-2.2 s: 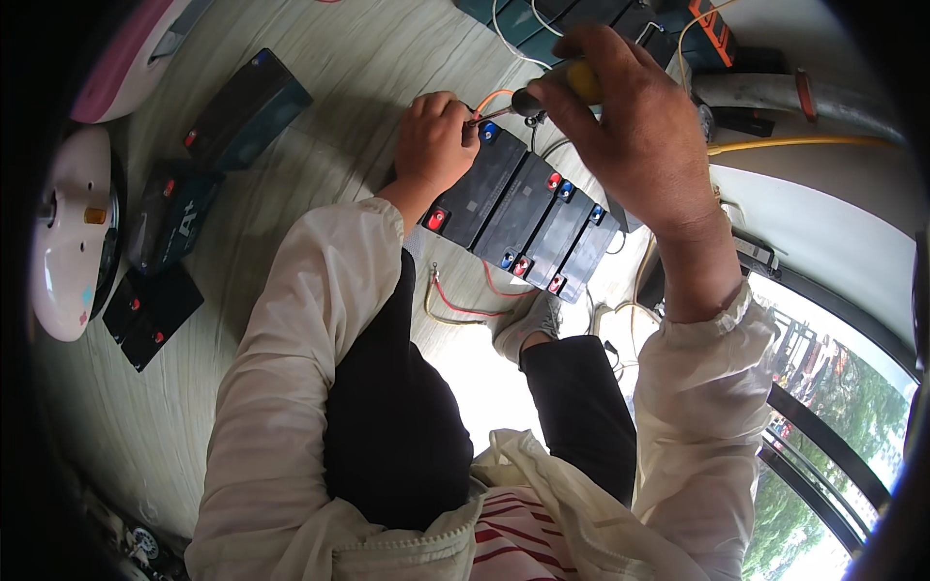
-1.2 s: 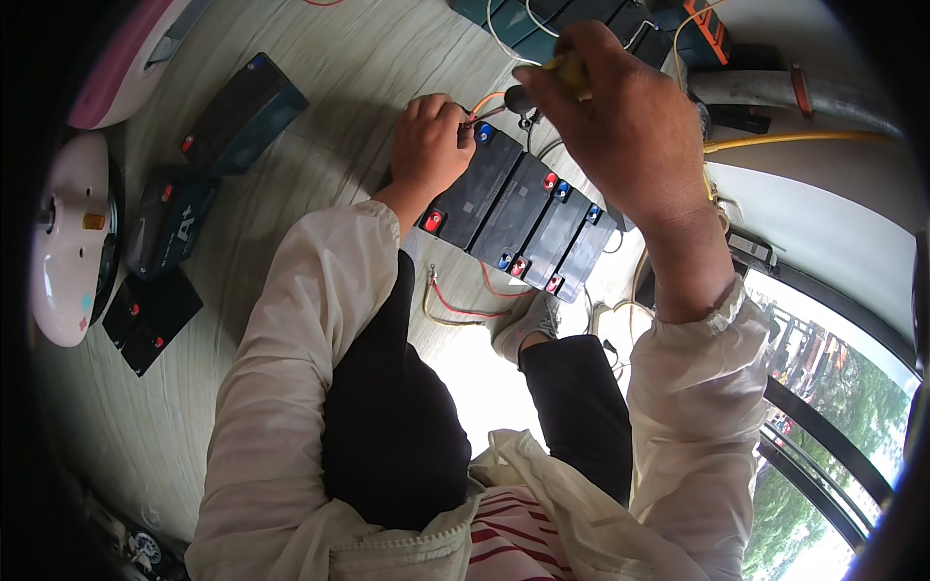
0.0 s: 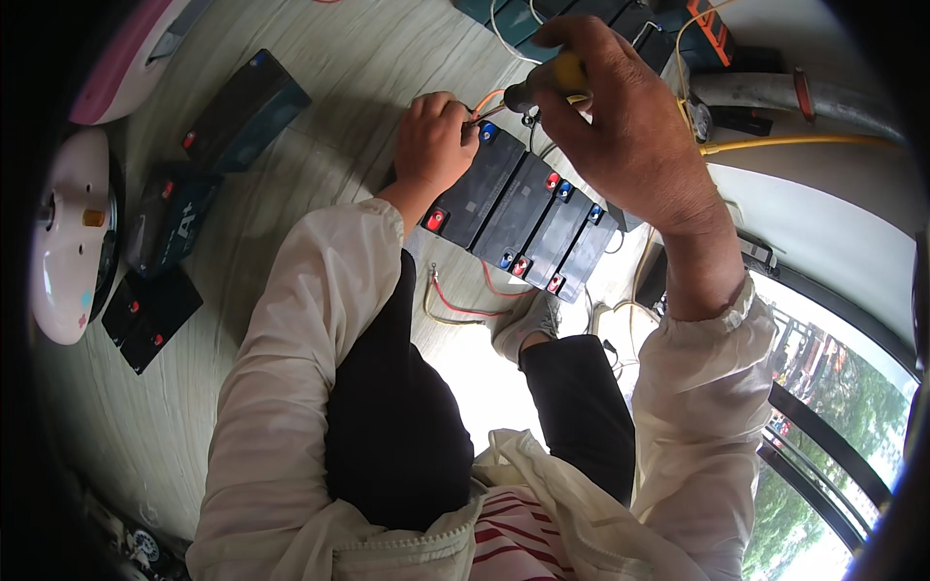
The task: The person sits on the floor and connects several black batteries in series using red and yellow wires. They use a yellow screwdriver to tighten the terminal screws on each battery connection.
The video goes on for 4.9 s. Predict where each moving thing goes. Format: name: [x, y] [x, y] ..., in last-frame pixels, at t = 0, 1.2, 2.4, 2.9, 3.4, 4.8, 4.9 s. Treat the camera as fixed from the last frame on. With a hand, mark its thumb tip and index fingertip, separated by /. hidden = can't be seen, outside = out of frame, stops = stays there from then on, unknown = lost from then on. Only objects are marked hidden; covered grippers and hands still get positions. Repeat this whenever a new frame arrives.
yellow and black screwdriver: [541, 86] [545, 86] [531, 87] [540, 80] [551, 85] [584, 113] [589, 115]
left hand: [475, 128]/[464, 118] [473, 127]/[467, 120] [483, 109]/[465, 102] [477, 113]/[466, 103] [471, 106]/[466, 89] [482, 139]/[470, 100] [483, 139]/[471, 100]
right hand: [526, 85]/[554, 53] [540, 83]/[581, 51] [516, 95]/[539, 62] [530, 94]/[558, 64] [563, 74]/[572, 76] [590, 95]/[631, 87] [596, 96]/[636, 88]

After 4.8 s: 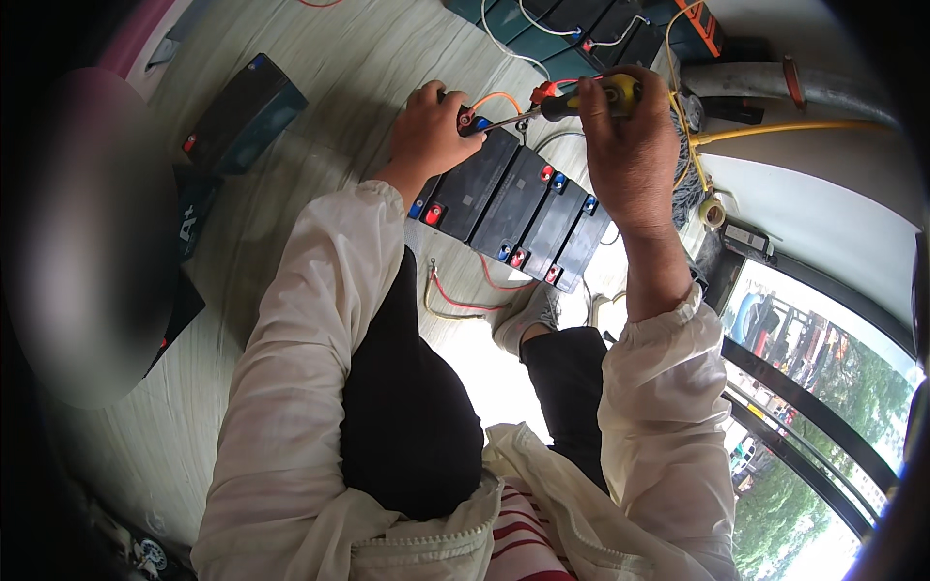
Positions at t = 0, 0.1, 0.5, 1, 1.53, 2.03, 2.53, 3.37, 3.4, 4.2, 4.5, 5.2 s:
yellow and black screwdriver: [573, 103] [578, 105] [559, 98] [562, 96] [559, 96] [560, 100] [558, 99] [559, 100] [561, 100] [557, 100] [555, 100] [537, 79]
right hand: [578, 86]/[617, 77] [584, 87]/[622, 78] [564, 100]/[580, 76] [567, 96]/[579, 67] [558, 88]/[574, 58] [564, 101]/[575, 72] [559, 93]/[571, 64] [559, 95]/[576, 63] [559, 94]/[577, 63] [554, 101]/[572, 68] [554, 105]/[567, 63] [523, 100]/[569, 91]

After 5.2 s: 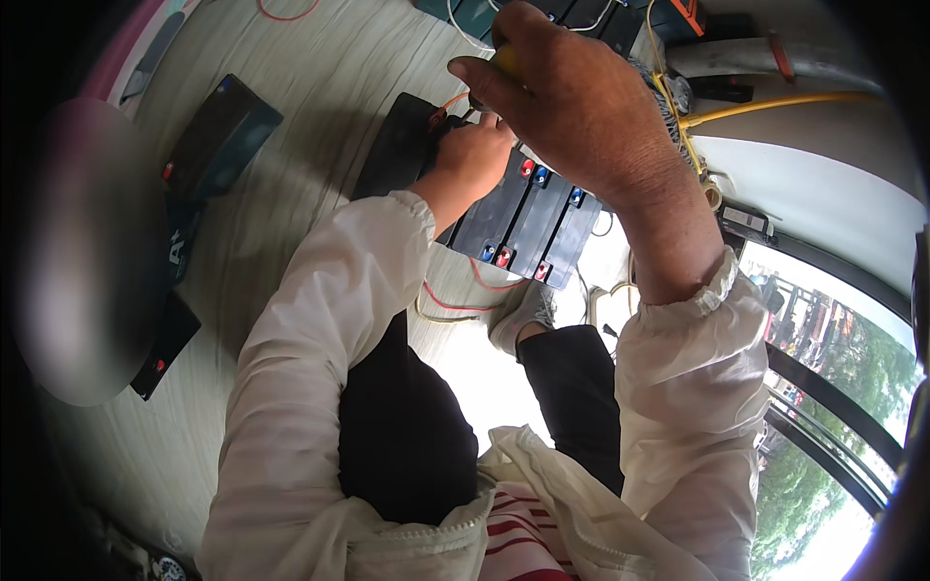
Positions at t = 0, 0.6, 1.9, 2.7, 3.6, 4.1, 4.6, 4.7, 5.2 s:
yellow and black screwdriver: [497, 73] [517, 79] [517, 86] [530, 90] [558, 115] [538, 116] [533, 111] [535, 109] [527, 105]
short orange jumper wire: [459, 97] [471, 106] [467, 107] [463, 107] [464, 106] [467, 101] [468, 101] [472, 101] [477, 104]
left hand: [498, 144]/[502, 130] [470, 147]/[461, 137] [463, 155]/[456, 143] [463, 154]/[455, 145] [462, 150]/[454, 138] [464, 140]/[453, 129] [460, 137]/[451, 126] [461, 136]/[453, 122] [471, 105]/[465, 92]
right hand: [484, 96]/[534, 82] [510, 82]/[535, 58] [514, 88]/[529, 46] [547, 98]/[538, 55] [579, 116]/[585, 78] [554, 122]/[558, 85] [554, 116]/[551, 78] [553, 115]/[545, 74] [537, 116]/[533, 72]

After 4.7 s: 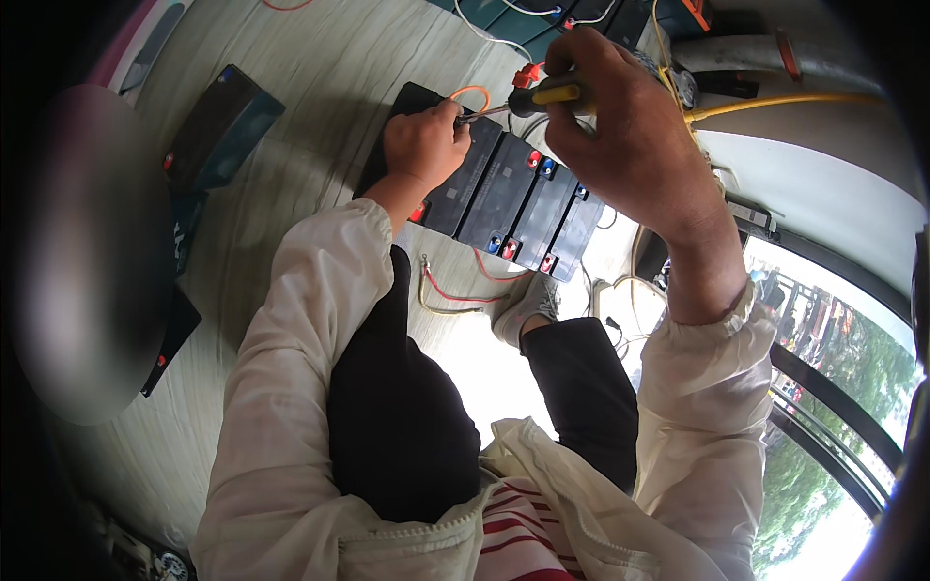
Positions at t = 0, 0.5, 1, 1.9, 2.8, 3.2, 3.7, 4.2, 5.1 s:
yellow and black screwdriver: [543, 97] [536, 94] [537, 83] [540, 78] [532, 78] [532, 83] [533, 73] [537, 89] [533, 78]
black battery: [381, 144] [381, 144] [406, 157] [394, 139] [383, 143] stops
left hand: [463, 125]/[454, 111] [473, 94]/[467, 81] [446, 73]/[454, 65] [439, 152]/[421, 95] [426, 146]/[441, 115] [444, 170]/[458, 132] stops
right hand: [562, 104]/[554, 61] [546, 105]/[542, 60] [543, 91]/[545, 44] [540, 78]/[566, 45] [524, 79]/[551, 45] [517, 81]/[555, 47] [524, 74]/[557, 36] [541, 90]/[555, 53] [522, 80]/[564, 47]

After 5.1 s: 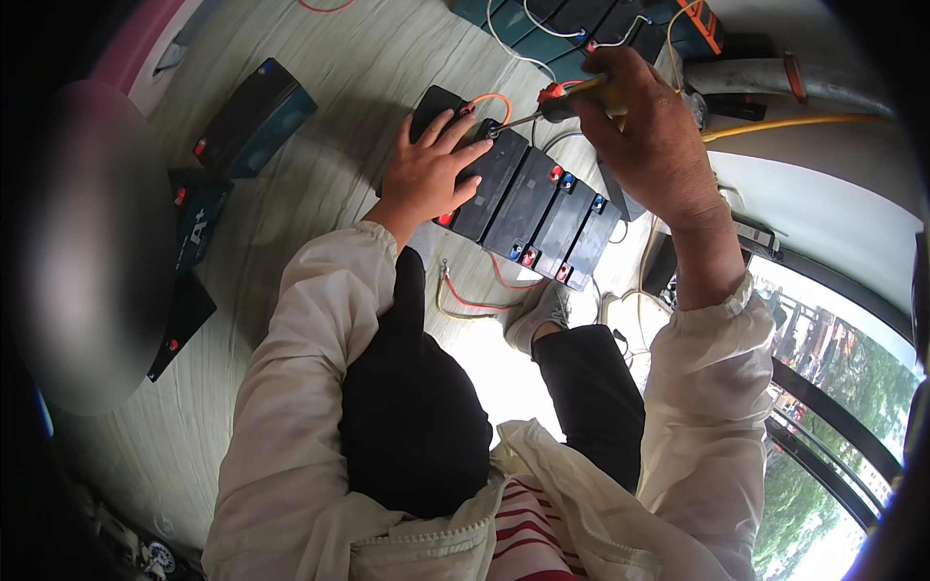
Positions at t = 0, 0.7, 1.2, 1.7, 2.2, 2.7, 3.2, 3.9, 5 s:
right hand: [565, 102]/[600, 74] [580, 107]/[595, 76] [568, 99]/[591, 68] [573, 104]/[608, 85] [567, 106]/[604, 77] [566, 122]/[594, 82] [551, 116]/[605, 98] [570, 81]/[622, 86] [552, 62]/[561, 70]

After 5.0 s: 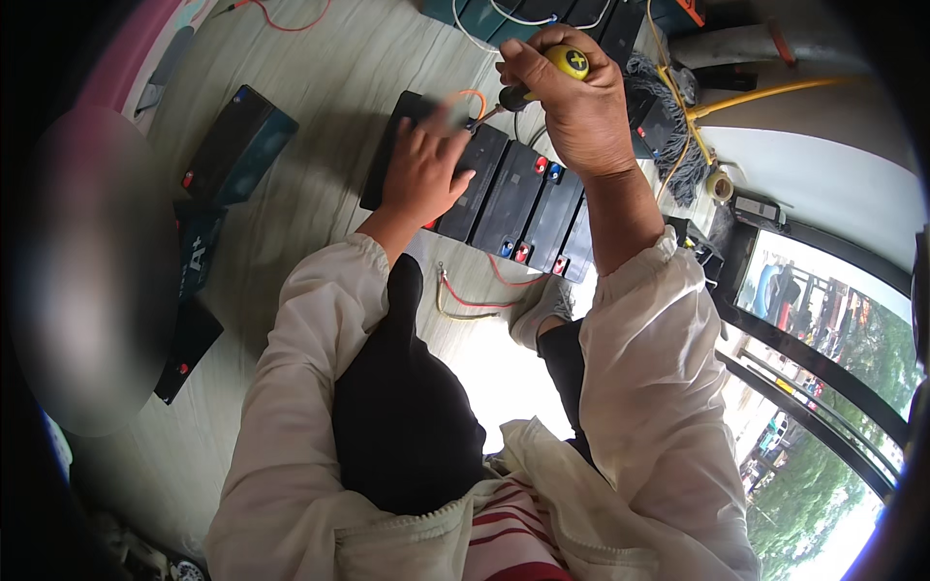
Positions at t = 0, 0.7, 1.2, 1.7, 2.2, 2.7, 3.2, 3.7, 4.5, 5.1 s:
yellow and black screwdriver: [532, 87] [536, 78] [543, 85] [538, 91] [544, 90] [555, 110] [762, 234] [703, 298] [666, 322] [630, 320]
black battery: [395, 151] [405, 150] [403, 150] [408, 150] [405, 153] [405, 149] [385, 147] [389, 158] [425, 166] [425, 166]
black battery: [469, 182] [469, 182] [469, 182] [469, 182] [469, 182] [469, 182] [469, 182] [471, 182] [526, 202] [526, 202]
left hand: [471, 170]/[465, 122] [457, 170]/[411, 112] [451, 173]/[414, 111] [446, 177]/[413, 107] [448, 179]/[414, 109] [440, 180]/[407, 108] [398, 135]/[364, 119] [406, 141]/[383, 146] [504, 243]/[507, 226] [434, 318]/[434, 308]
right hand: [504, 51]/[516, 57] [524, 29]/[530, 52] [539, 34]/[548, 52] [535, 58]/[540, 83] [542, 53]/[547, 75] [531, 73]/[538, 91] [786, 234]/[785, 222] [746, 298]/[735, 299] [687, 305]/[678, 306] [643, 310]/[637, 313]

